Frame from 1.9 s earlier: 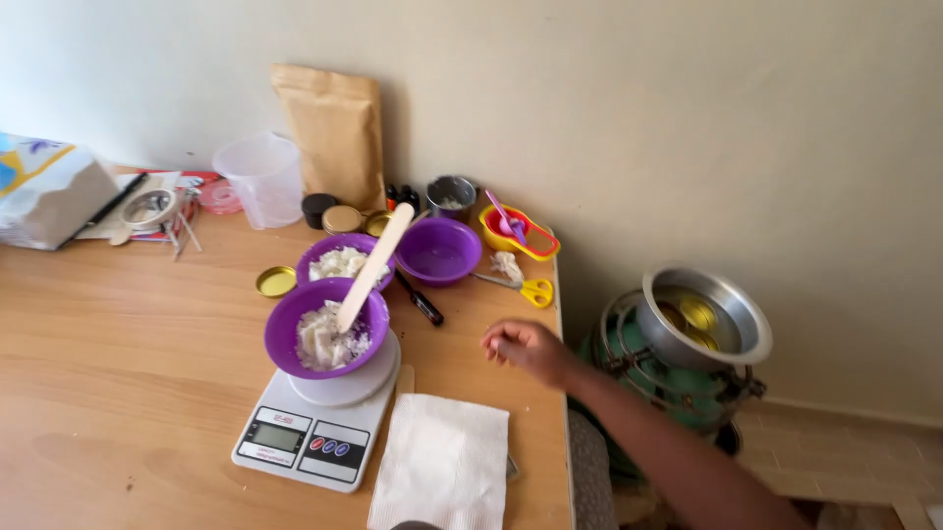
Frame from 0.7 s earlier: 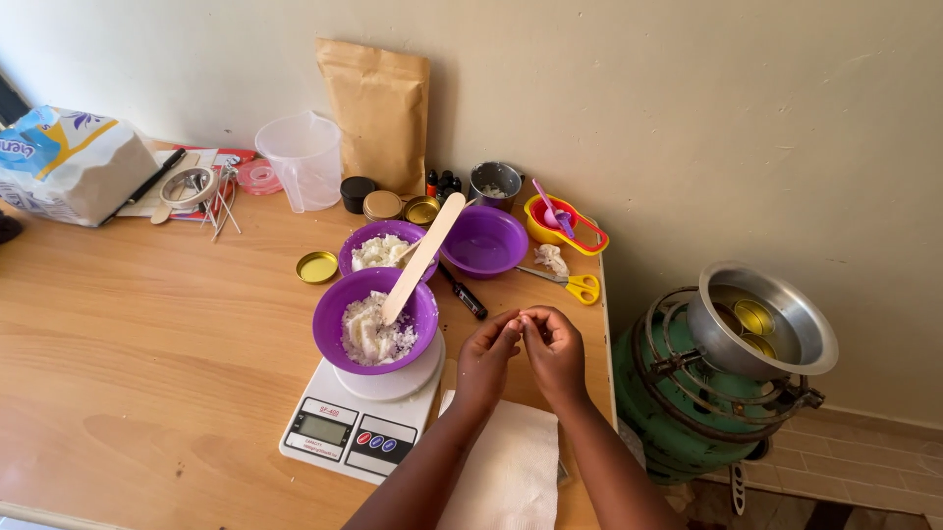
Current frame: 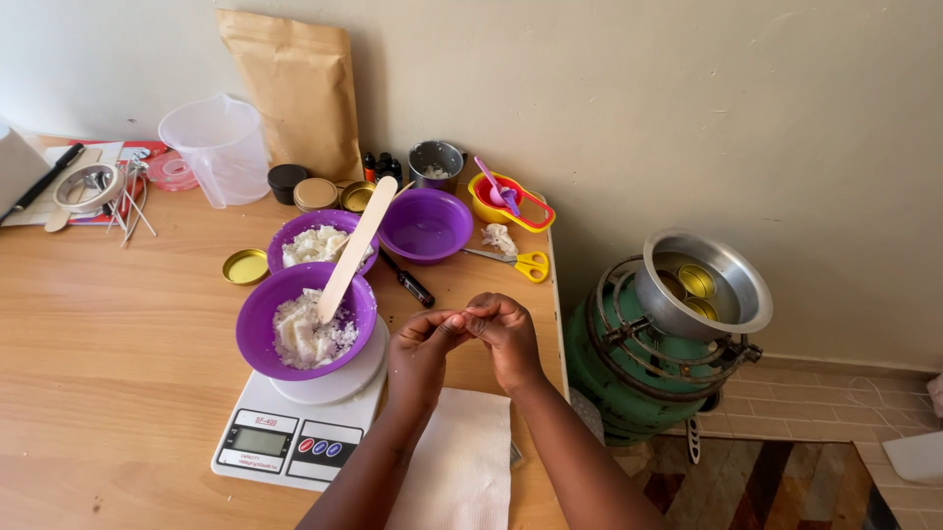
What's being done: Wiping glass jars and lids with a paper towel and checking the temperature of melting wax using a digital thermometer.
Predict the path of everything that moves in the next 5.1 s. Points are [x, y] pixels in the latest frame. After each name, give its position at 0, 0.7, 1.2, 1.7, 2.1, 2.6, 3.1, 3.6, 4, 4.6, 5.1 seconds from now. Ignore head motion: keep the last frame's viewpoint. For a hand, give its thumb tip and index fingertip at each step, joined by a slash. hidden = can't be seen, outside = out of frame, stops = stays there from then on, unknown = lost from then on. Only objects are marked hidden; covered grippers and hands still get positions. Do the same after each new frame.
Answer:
large white paper towel: [457, 459] [457, 459] [457, 459] [481, 422] [527, 382] [504, 356] [466, 352] [435, 325] [402, 344] stops
small folded white tissue: hidden hidden hidden hidden [439, 475] [439, 475] [439, 475] [433, 448] [481, 373] [471, 369] [470, 373]
left hand: [458, 316]/[461, 313] [442, 316]/[455, 334] [470, 320]/[464, 329] [444, 337]/[453, 330] [531, 411]/[518, 355] [541, 426]/[519, 429] [459, 331]/[463, 324] [426, 341]/[422, 308] [486, 366]/[474, 342] [461, 343]/[476, 341] [462, 345]/[474, 366]
right hand: [466, 314]/[476, 315] [481, 312]/[473, 319] [497, 416]/[498, 409] [532, 379]/[527, 381] [546, 368]/[507, 349] [528, 365]/[496, 352] [497, 376]/[481, 344] [464, 436]/[453, 426] [522, 371]/[516, 354] [503, 379]/[503, 368] [481, 389]/[480, 376]

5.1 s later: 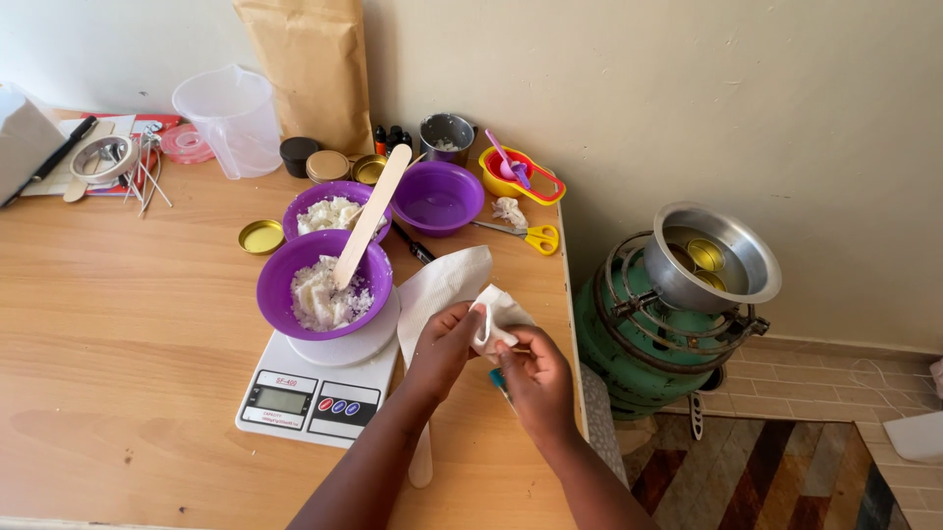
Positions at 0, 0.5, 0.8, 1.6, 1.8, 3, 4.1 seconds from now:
large white paper towel: [441, 286] [441, 286] [441, 286] [441, 286] [451, 281] [423, 226] [437, 243]
small folded white tissue: [497, 318] [508, 303] [510, 301] [527, 330] [557, 322] [493, 254] [511, 337]
left hand: [481, 304]/[493, 325] [457, 295]/[471, 285] [454, 291]/[471, 282] [504, 325]/[515, 328] [485, 315]/[477, 294] [425, 284]/[395, 245] [416, 292]/[409, 249]
right hand: [499, 345]/[498, 334] [558, 330]/[552, 327] [561, 330]/[561, 326] [531, 341]/[551, 311] [559, 333]/[577, 311] [496, 276]/[485, 257] [527, 331]/[511, 322]

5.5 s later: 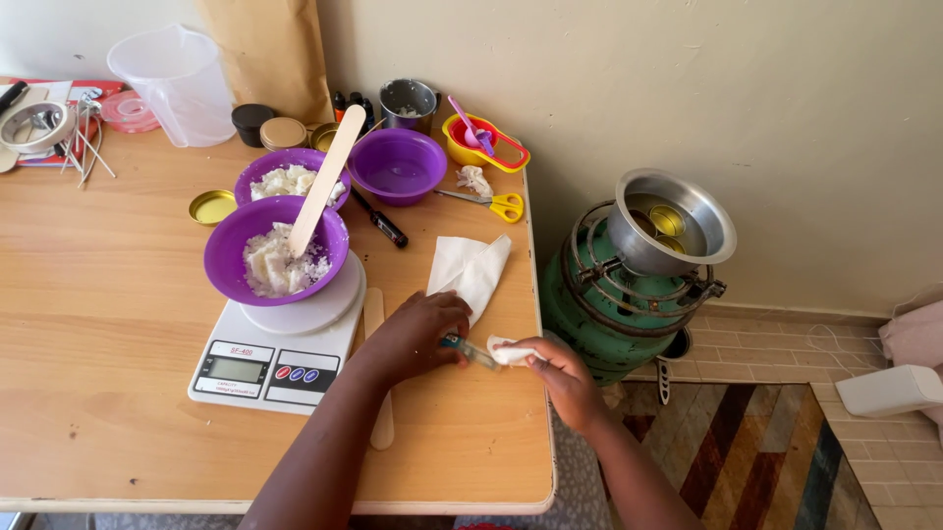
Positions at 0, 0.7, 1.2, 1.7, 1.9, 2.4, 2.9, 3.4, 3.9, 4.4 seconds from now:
large white paper towel: [467, 274] [441, 263] [440, 260] [412, 192] [414, 193] [371, 176] [387, 175] [391, 180] [453, 218] [471, 258]
small folded white tissue: [510, 352] [541, 315] [542, 303] [438, 266] [424, 320] [445, 382] [446, 227] [424, 236] [455, 360] [451, 413]
clear lighter with teal top: [469, 350] [457, 314] [431, 286] [402, 256] [406, 255] [362, 250] [371, 255] [385, 255] [418, 270] [438, 291]
left hand: [465, 363]/[462, 340] [457, 328]/[446, 302] [447, 302]/[442, 298] [408, 258]/[399, 257] [409, 258]/[401, 258] [376, 249]/[369, 248] [383, 252]/[377, 255] [395, 253]/[388, 256] [416, 273]/[416, 267] [433, 296]/[437, 288]
right hand: [531, 355]/[509, 346] [564, 312]/[557, 298] [562, 296]/[557, 282] [447, 284]/[432, 265] [431, 337]/[412, 327] [464, 376]/[457, 377] [427, 240]/[411, 227] [412, 259]/[403, 258] [456, 384]/[437, 387] [473, 408]/[458, 409]

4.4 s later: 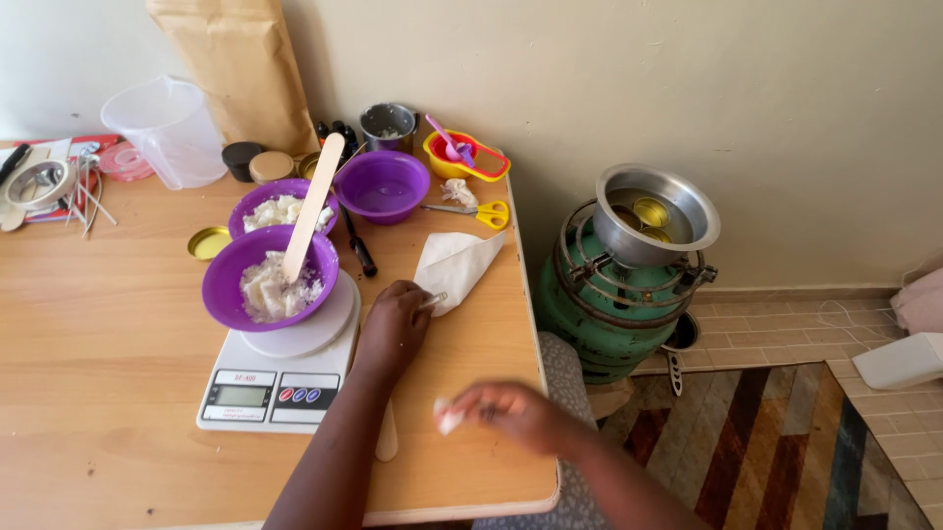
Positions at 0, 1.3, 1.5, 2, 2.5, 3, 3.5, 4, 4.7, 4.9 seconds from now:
large white paper towel: [455, 266] [475, 282] stops
small folded white tissue: [448, 417] [442, 490] [445, 508] [467, 423] [444, 265] [434, 279] [440, 275] [459, 281] stops
clear lighter with teal top: [430, 302] [420, 297] [426, 301] [419, 298] [411, 295] [407, 300] [403, 306] stops
left hand: [426, 307]/[429, 299] [421, 304]/[421, 295] [429, 312]/[425, 293] [416, 310]/[415, 290] [407, 308]/[403, 304] [423, 289]/[419, 279] [419, 282]/[421, 280] [235, 172]/[244, 168] [238, 164]/[226, 168] [235, 156]/[217, 175]
right hand: [469, 410]/[454, 413] [445, 524]/[422, 499] outside/[436, 523] [469, 425]/[462, 393] [453, 259]/[448, 249] [435, 295]/[424, 290] [438, 277]/[441, 263] [376, 112]/[380, 104] [288, 148]/[292, 149] [272, 165]/[282, 160]

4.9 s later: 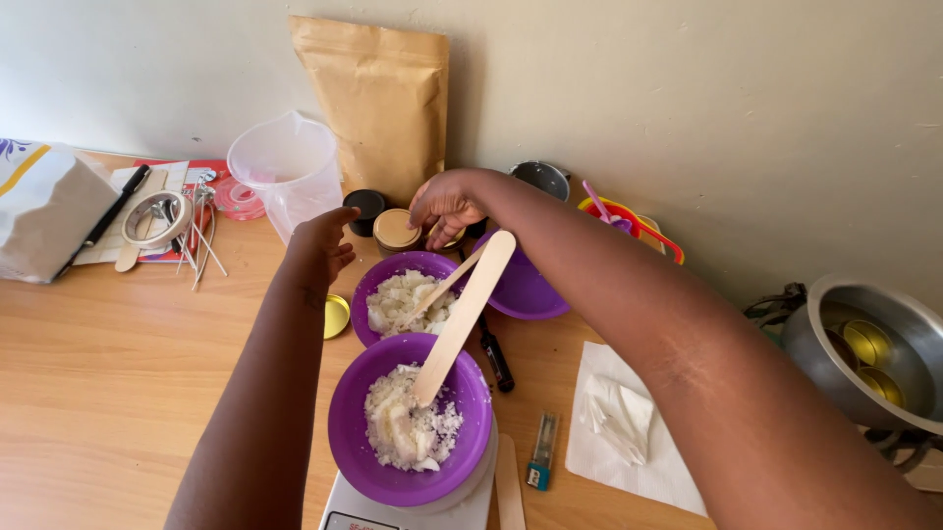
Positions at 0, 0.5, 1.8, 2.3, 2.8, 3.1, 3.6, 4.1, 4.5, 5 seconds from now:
small black tin base: [364, 222] hidden [365, 177] [443, 101] [656, 464] outside outside outside [592, 456] [593, 448]
round black tin lid: [364, 205] [364, 201] [362, 163] [441, 75] [654, 441] outside outside outside [611, 445] [624, 456]
round gold tin with lid: [396, 230] [387, 231] [384, 205] [474, 162] outside outside outside stops
left hand: [362, 216]/[335, 226] [365, 198]/[356, 212] [328, 151]/[365, 171] [393, 47]/[423, 95] [609, 437]/[664, 426] outside [613, 475]/[599, 446] [600, 478]/[600, 449] [577, 451]/[615, 435] [627, 488]/[594, 421]
right hand: [403, 232]/[406, 216] [394, 231]/[393, 209] [377, 166]/[386, 179] [479, 86]/[451, 115] [727, 494]/[668, 415] outside outside/[662, 514] outside [607, 495]/[622, 408] [631, 479]/[629, 416]

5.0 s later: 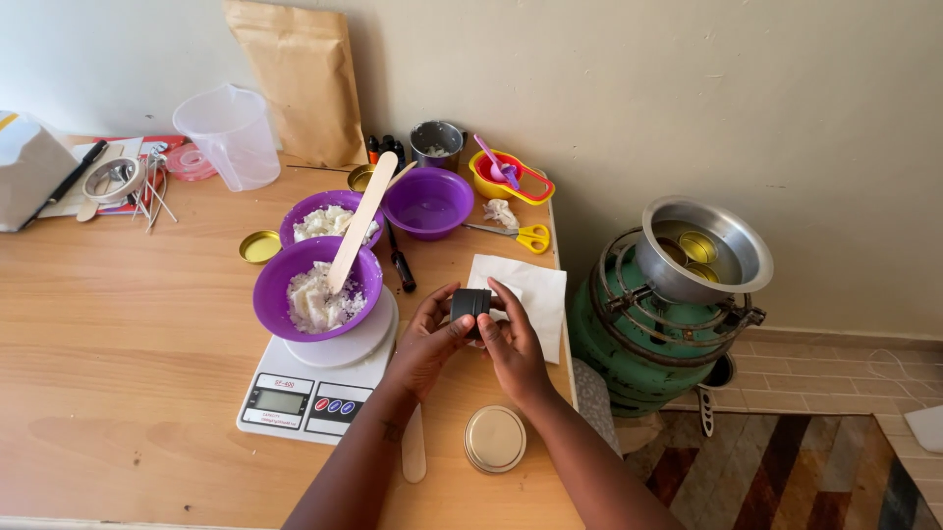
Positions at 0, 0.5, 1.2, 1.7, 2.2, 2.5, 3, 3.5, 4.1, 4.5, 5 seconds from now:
small black tin base: [464, 308] [445, 311] [424, 322] [455, 310] [455, 317] [454, 320] [453, 317] [469, 305] [468, 321] [470, 323] hidden
round black tin lid: [483, 308] [488, 312] [511, 304] [488, 308] [478, 318] [474, 321] [469, 317] [488, 309] [469, 312] [470, 312] hidden
round gold tin with lid: [494, 439] [494, 439] [494, 439] [494, 439] [494, 439] [494, 439] [494, 439] [494, 439] [494, 439] [484, 425] [466, 318]
left hand: [477, 319]/[463, 287] [417, 290]/[448, 312] [397, 302]/[456, 295] [443, 303]/[448, 291] [453, 299]/[460, 303] [453, 301]/[457, 310] [466, 312]/[455, 304] [467, 310]/[456, 289] [455, 312]/[444, 303] [439, 303]/[450, 307] [468, 329]/[448, 276]
right hand: [485, 319]/[489, 282] [480, 325]/[492, 286] [490, 321]/[532, 293] [477, 332]/[505, 277] [461, 346]/[476, 292] [462, 348]/[472, 296] [467, 339]/[473, 290] [472, 328]/[496, 279] [491, 349]/[497, 299] [479, 458]/[455, 384] [479, 315]/[474, 298]

